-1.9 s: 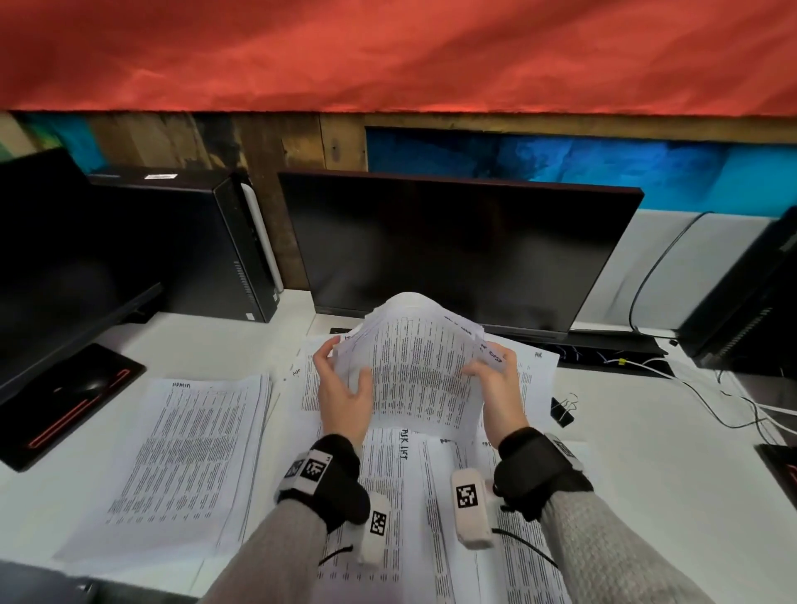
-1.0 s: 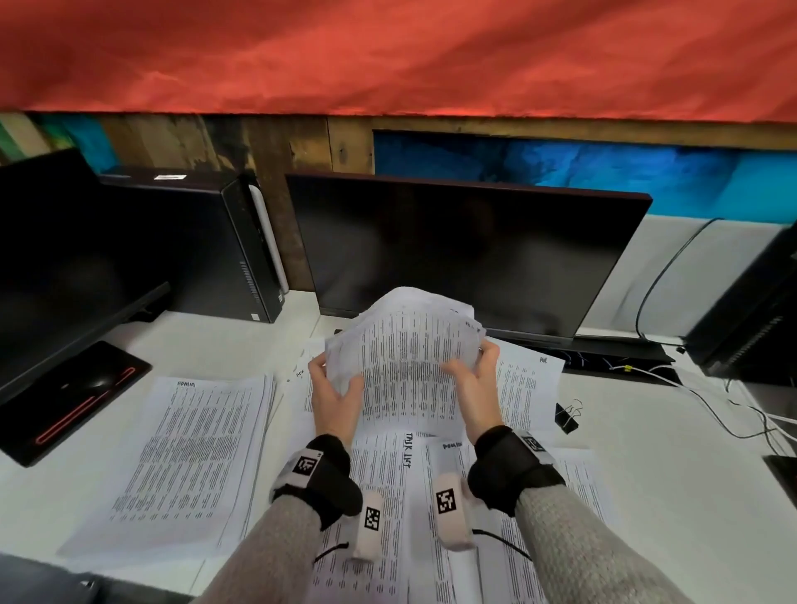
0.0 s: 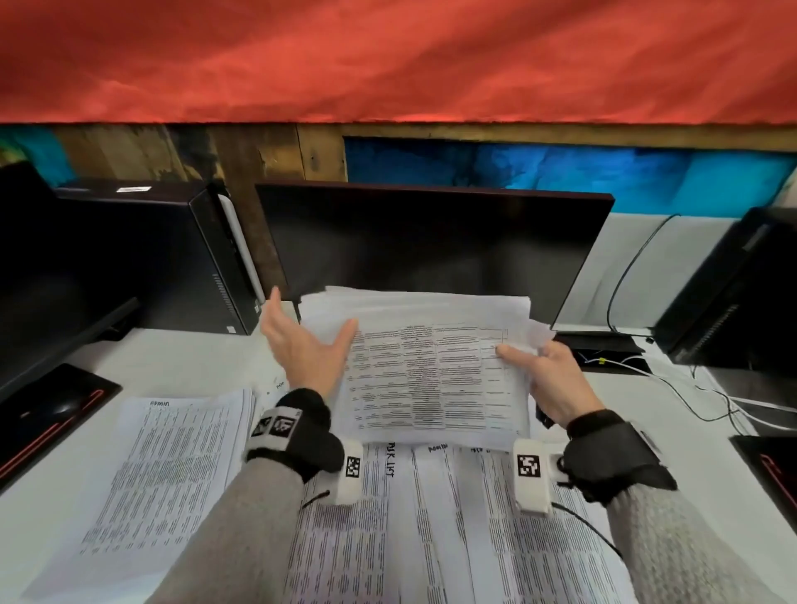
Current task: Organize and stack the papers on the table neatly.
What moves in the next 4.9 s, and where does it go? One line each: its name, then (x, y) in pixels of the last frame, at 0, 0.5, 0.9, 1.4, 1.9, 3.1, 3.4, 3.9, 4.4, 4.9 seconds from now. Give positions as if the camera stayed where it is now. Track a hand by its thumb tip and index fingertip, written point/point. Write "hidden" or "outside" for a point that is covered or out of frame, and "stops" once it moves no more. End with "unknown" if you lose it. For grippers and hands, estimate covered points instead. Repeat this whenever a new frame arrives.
stack of printed papers marked HR: (426, 371) (419, 390) (410, 391) (413, 393) (441, 392) (404, 383) (402, 383) (400, 388) stops
left hand: (352, 318)/(290, 290) (360, 363)/(339, 356) (342, 335)/(335, 350) (338, 339)/(344, 338) (419, 367)/(435, 342) (365, 392)/(353, 378) (365, 388)/(352, 376) (355, 376)/(323, 342) (362, 349)/(365, 328) (362, 336)/(347, 340)
right hand: (497, 350)/(491, 334) (472, 390)/(492, 372) (467, 382)/(468, 340) (484, 392)/(476, 354) (497, 378)/(506, 346) (457, 373)/(442, 319) (458, 371)/(440, 319) (443, 365)/(436, 351) stops

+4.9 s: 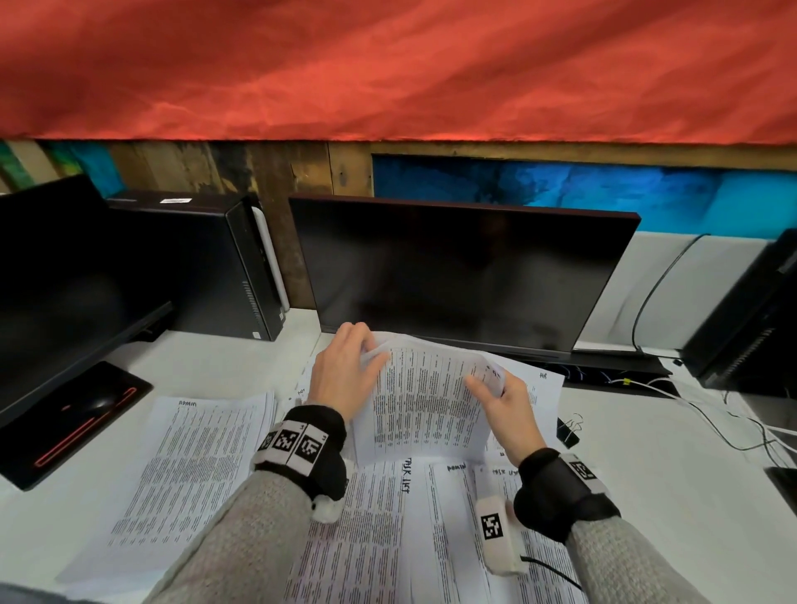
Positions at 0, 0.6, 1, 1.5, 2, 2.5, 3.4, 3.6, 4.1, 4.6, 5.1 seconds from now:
stack of printed papers marked HR: (423, 400) (418, 394) (418, 391) (417, 389) (361, 390) (199, 477) (175, 476) stops
stack of printed papers marked TASK LIST: (361, 529) (361, 529) (361, 529) (361, 529) (361, 529) (361, 529) (361, 529) (276, 506) (349, 441) (448, 499) (459, 503)
left hand: (385, 345)/(370, 349) (365, 371)/(355, 358) (356, 328)/(359, 347) (373, 401)/(358, 384) (301, 398)/(284, 376) (137, 489)/(141, 487) (295, 486)/(273, 461) (283, 478)/(282, 463) (284, 434)/(278, 431) (391, 477)/(356, 464) (406, 495)/(397, 468)
right hand: (468, 377)/(461, 363) (467, 376)/(466, 365) (468, 377)/(464, 370) (458, 397)/(456, 381) (411, 381)/(414, 369) (381, 480)/(395, 460) (491, 506)/(494, 488) (549, 559)/(612, 549) (528, 524)/(583, 516) (550, 501)/(569, 514) (501, 503)/(529, 503)

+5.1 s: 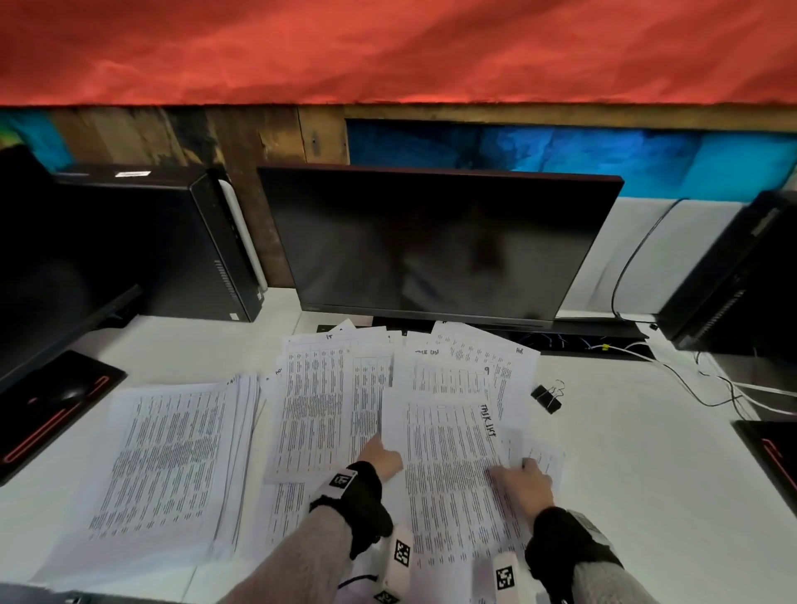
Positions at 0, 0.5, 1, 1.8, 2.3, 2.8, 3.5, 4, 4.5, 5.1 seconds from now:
stack of printed papers marked TASK LIST: (448, 477) (398, 432) (424, 446) (457, 434) (460, 438) (479, 394) (446, 336) (438, 337) (429, 348) (426, 349)
left hand: (395, 467)/(385, 441) (345, 422)/(332, 401) (367, 443)/(373, 431) (404, 449)/(395, 424) (398, 447)/(385, 426) (429, 365)/(408, 357) (401, 343)/(375, 322) (399, 322)/(390, 319) (392, 337)/(378, 324) (390, 318)/(409, 310)
right hand: (488, 469)/(514, 467) (481, 433)/(480, 435) (460, 463)/(467, 454) (508, 444)/(507, 441) (508, 437)/(497, 428) (541, 376)/(534, 361) (459, 343)/(481, 313) (464, 334)/(467, 315) (466, 339)/(483, 318) (465, 318)/(464, 271)

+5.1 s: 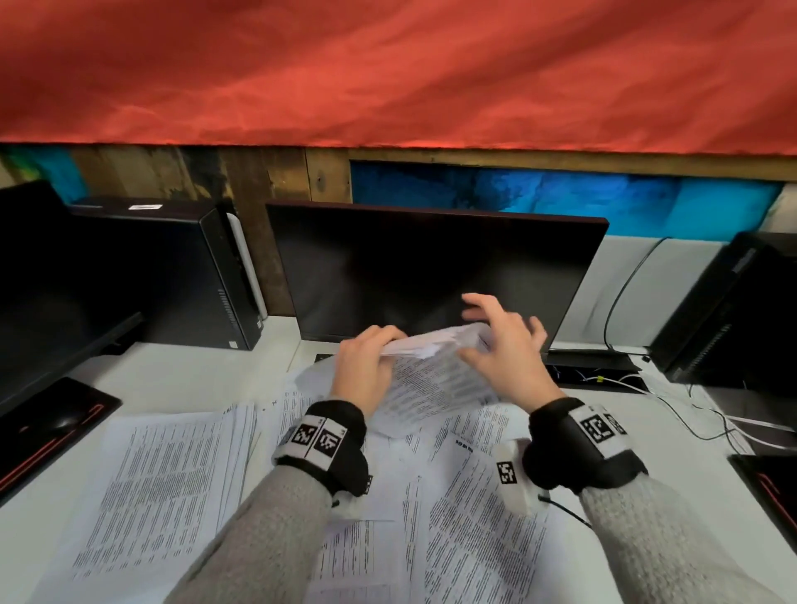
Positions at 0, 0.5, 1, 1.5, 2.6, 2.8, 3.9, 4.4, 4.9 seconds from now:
stack of printed papers marked TASK LIST: (423, 380) (419, 389) (403, 407) (398, 417) (415, 418) (429, 385) (408, 398) (362, 407) (160, 502)
left hand: (390, 349)/(408, 341) (339, 353)/(299, 336) (337, 383)/(330, 370) (319, 375)/(321, 390) (418, 396)/(433, 373) (394, 356)/(401, 343) (364, 411)/(362, 399) (308, 409)/(305, 390) (105, 501)/(105, 495)
right hand: (462, 350)/(460, 305) (484, 383)/(478, 365) (464, 399)/(462, 387) (474, 399)/(474, 353) (473, 394)/(465, 371) (490, 413)/(528, 380) (468, 393)/(449, 337) (427, 352)/(460, 321) (371, 503)/(381, 486)

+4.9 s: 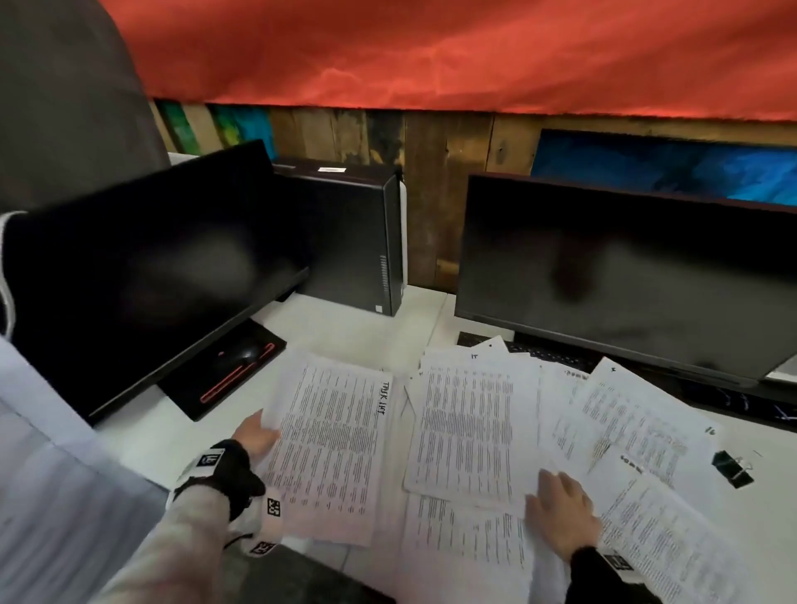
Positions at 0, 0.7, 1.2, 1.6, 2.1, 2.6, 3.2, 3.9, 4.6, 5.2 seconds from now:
stack of printed papers marked IT: (471, 426) (466, 427) (500, 456) (497, 458) (467, 436) (461, 421) (510, 467) (527, 466) (521, 462) (552, 365)
left hand: (290, 431)/(288, 426) (420, 424)/(402, 410) (424, 434)/(408, 417) (449, 430)/(438, 434) (429, 415)/(411, 382) (426, 417)/(413, 385) (474, 445)/(456, 415) (481, 433)/(475, 410) (471, 425)/(465, 405) (493, 338)/(492, 313)
right hand: (529, 498)/(536, 483) (508, 470)/(545, 481) (582, 528)/(579, 517) (556, 489)/(582, 474) (603, 510)/(606, 500) (551, 545)/(561, 541) (574, 476)/(584, 484) (583, 497)/(574, 477) (580, 498)/(587, 482) (612, 391)/(609, 367)

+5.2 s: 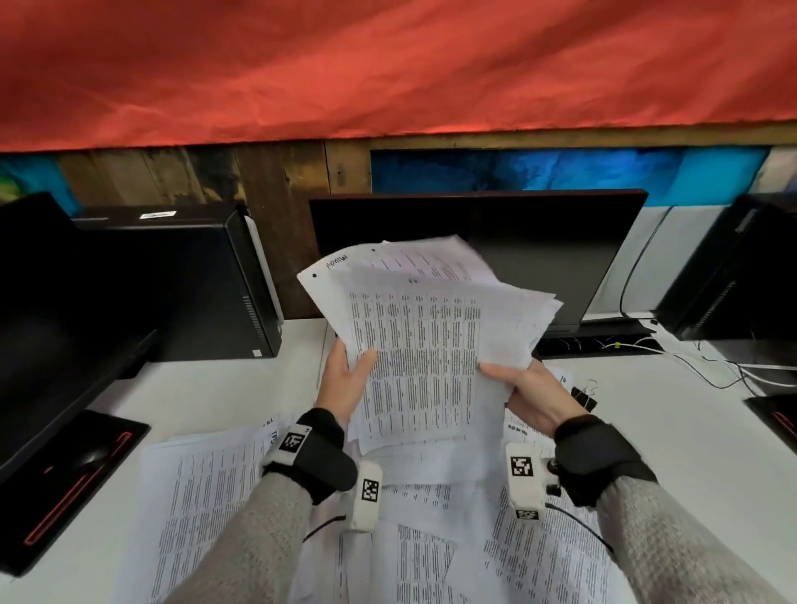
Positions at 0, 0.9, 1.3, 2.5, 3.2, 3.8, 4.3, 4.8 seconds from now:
stack of printed papers marked IT: (423, 361) (402, 432) (400, 512) (399, 503) (404, 497) (406, 435) (411, 369) (412, 379)
left hand: (372, 351)/(365, 328) (366, 409)/(359, 394) (363, 480)/(345, 464) (360, 459)/(355, 452) (367, 456)/(338, 444) (362, 404)/(358, 379) (371, 369)/(340, 350) (357, 374)/(346, 355)
right hand: (480, 367)/(473, 347) (493, 362)/(490, 362) (493, 447)/(483, 451) (498, 463)/(492, 457) (478, 458)/(465, 454) (469, 415)/(469, 412) (453, 384)/(460, 356) (464, 373)/(459, 364)

